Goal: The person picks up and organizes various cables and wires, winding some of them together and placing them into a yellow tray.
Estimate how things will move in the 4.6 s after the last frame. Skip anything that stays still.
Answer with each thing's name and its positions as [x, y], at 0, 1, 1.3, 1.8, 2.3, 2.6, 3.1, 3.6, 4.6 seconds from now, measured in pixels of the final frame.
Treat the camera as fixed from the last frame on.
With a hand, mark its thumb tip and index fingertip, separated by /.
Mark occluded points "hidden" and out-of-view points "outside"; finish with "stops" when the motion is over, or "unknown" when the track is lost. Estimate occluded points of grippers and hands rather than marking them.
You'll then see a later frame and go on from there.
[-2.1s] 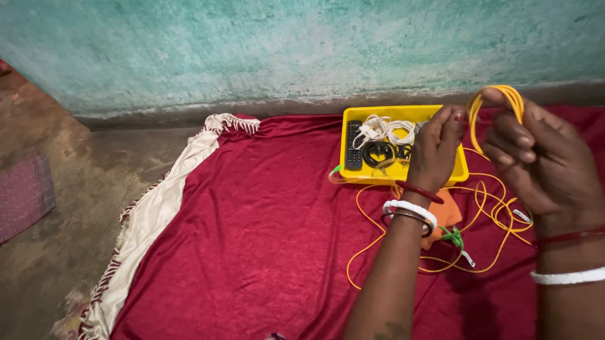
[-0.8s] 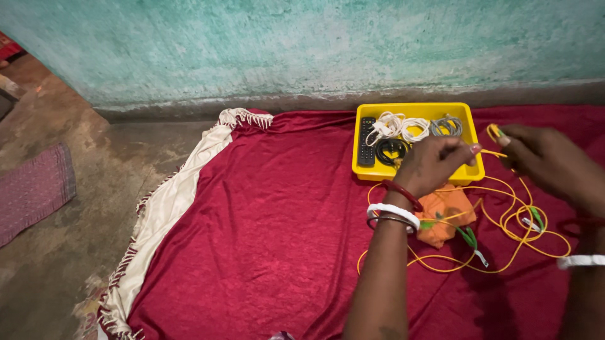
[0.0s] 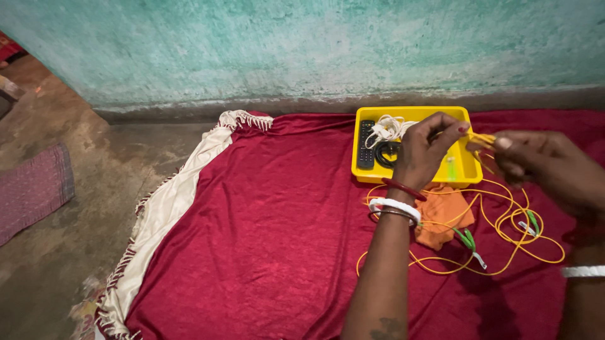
yellow cable with green connectors: [482, 142] [528, 113] [499, 120] [472, 155] [522, 128] [555, 115] [500, 133] [480, 140] [464, 150]
left hand: [463, 126]/[458, 137] [497, 184]/[497, 186] [479, 163]/[480, 157] [429, 155]/[445, 153] [412, 165]/[426, 159] [408, 176]/[421, 173] [426, 135]/[441, 122] [465, 132]/[471, 124] [451, 128]/[458, 139]
right hand: [499, 138]/[494, 164] [527, 116]/[529, 92] [486, 137]/[494, 119] [477, 161]/[476, 160] [561, 125]/[524, 133] [599, 116]/[570, 110] [511, 130]/[499, 145] [487, 140]/[481, 157] [488, 142]/[459, 150]

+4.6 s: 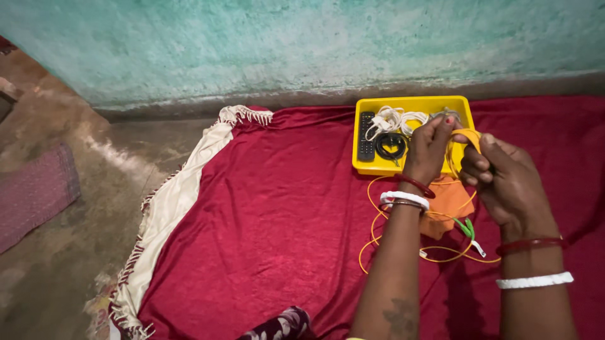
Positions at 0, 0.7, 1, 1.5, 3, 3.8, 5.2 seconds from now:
yellow cable with green connectors: [463, 142] [505, 86] [511, 86] [467, 134] [480, 118] [492, 108] [471, 129]
left hand: [450, 120]/[457, 131] [472, 128]/[473, 131] [484, 142]/[480, 133] [463, 114]/[453, 113] [453, 118]/[459, 120] [467, 136]/[471, 134] [470, 128]/[461, 141]
right hand: [486, 134]/[458, 141] [506, 90]/[500, 77] [506, 95]/[506, 79] [482, 127]/[476, 150] [520, 110]/[478, 121] [523, 112]/[494, 107] [478, 128]/[466, 140]

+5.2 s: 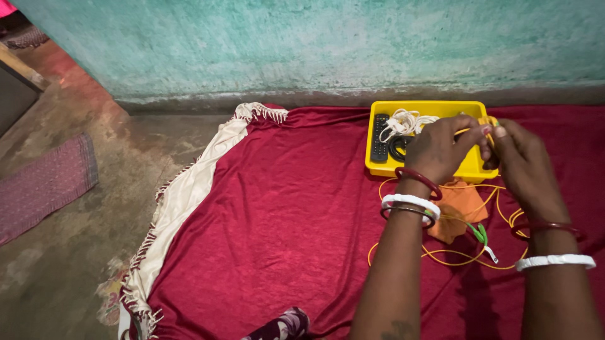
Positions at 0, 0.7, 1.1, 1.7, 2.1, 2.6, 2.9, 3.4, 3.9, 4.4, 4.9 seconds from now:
yellow cable with green connectors: [489, 130] [476, 136] [479, 144] [476, 139] [488, 124] [496, 105] [475, 128] [459, 148] [493, 108] [532, 100] [466, 132]
left hand: [488, 128]/[478, 142] [477, 129]/[466, 132] [459, 137]/[455, 138] [444, 140]/[449, 121] [466, 120]/[482, 123] [484, 132]/[477, 146] [484, 150]/[470, 164] [455, 137]/[446, 142] [467, 116]/[469, 119] [498, 144]/[494, 157] [463, 126]/[451, 127]
right hand: [496, 130]/[483, 142] [485, 135]/[477, 153] [486, 141]/[474, 139] [476, 144]/[463, 141] [496, 117]/[473, 112] [493, 105]/[484, 84] [482, 130]/[470, 130] [474, 159]/[460, 152] [509, 112]/[482, 98] [529, 105]/[532, 77] [478, 135]/[470, 154]

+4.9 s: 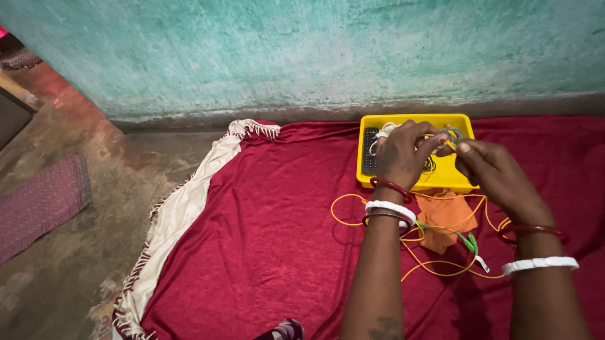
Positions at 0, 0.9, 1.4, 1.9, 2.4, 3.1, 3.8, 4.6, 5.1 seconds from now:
yellow cable with green connectors: [451, 144] [477, 126] [494, 113] [449, 146] [449, 149] [474, 122] [477, 97] [459, 147] [468, 155]
left hand: [447, 138]/[436, 139] [450, 139]/[455, 135] [470, 160]/[464, 167] [454, 145]/[436, 145] [441, 135]/[447, 141] [447, 142]/[454, 134] [468, 144]/[467, 150] [450, 144]/[453, 140] [452, 135]/[456, 132]
right hand: [462, 146]/[456, 165] [489, 125]/[465, 111] [483, 126]/[486, 100] [456, 148]/[450, 161] [461, 149]/[445, 164] [488, 123]/[465, 113] [473, 108]/[466, 91] [462, 147]/[464, 159] [476, 149]/[464, 167]

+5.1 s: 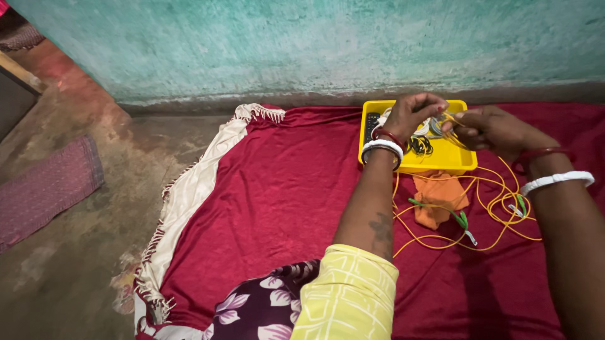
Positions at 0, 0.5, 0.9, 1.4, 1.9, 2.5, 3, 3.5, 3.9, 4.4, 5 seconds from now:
yellow cable with green connectors: [453, 125] [454, 103] [476, 85] [499, 69] [463, 96] [467, 84] [485, 71] [509, 67] [499, 76] [477, 86] [463, 100]
left hand: [439, 108]/[443, 106] [443, 92]/[450, 93] [456, 108]/[460, 115] [475, 116]/[465, 126] [457, 87]/[451, 96] [449, 82]/[455, 83] [465, 99]/[469, 102] [476, 113]/[469, 121] [476, 105]/[472, 119] [473, 102]/[469, 113] [460, 89]/[457, 89]
right hand: [459, 118]/[448, 134] [472, 85]/[454, 100] [494, 70]/[471, 73] [493, 70]/[484, 68] [470, 94]/[467, 111] [484, 74]/[462, 94] [507, 57]/[478, 63] [510, 61]/[493, 59] [492, 79]/[483, 76] [474, 91]/[472, 102] [474, 97]/[468, 111]

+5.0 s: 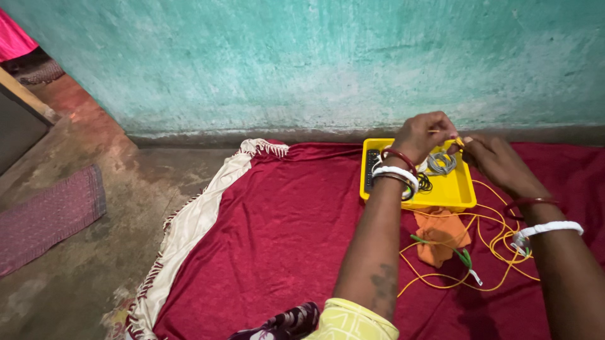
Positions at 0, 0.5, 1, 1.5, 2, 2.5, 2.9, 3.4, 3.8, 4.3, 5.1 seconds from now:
yellow cable with green connectors: [457, 144] [460, 129] [468, 99] [450, 90] [434, 101] [429, 116] [438, 127] [434, 126] [451, 120] [445, 123] [441, 135]
left hand: [453, 134]/[450, 134] [449, 119]/[454, 120] [455, 129]/[457, 138] [457, 137]/[458, 143] [438, 126]/[435, 129] [432, 123]/[422, 118] [430, 127]/[424, 120] [423, 119]/[426, 120] [446, 142]/[452, 151] [444, 159]/[454, 161] [451, 167]/[457, 170]
right hand: [467, 141]/[462, 153] [479, 124]/[453, 137] [480, 94]/[458, 94] [446, 97]/[437, 93] [435, 107]/[425, 105] [432, 117]/[433, 127] [436, 134]/[433, 140] [456, 116]/[436, 124] [461, 109]/[445, 104] [453, 116]/[440, 111] [446, 126]/[436, 123]

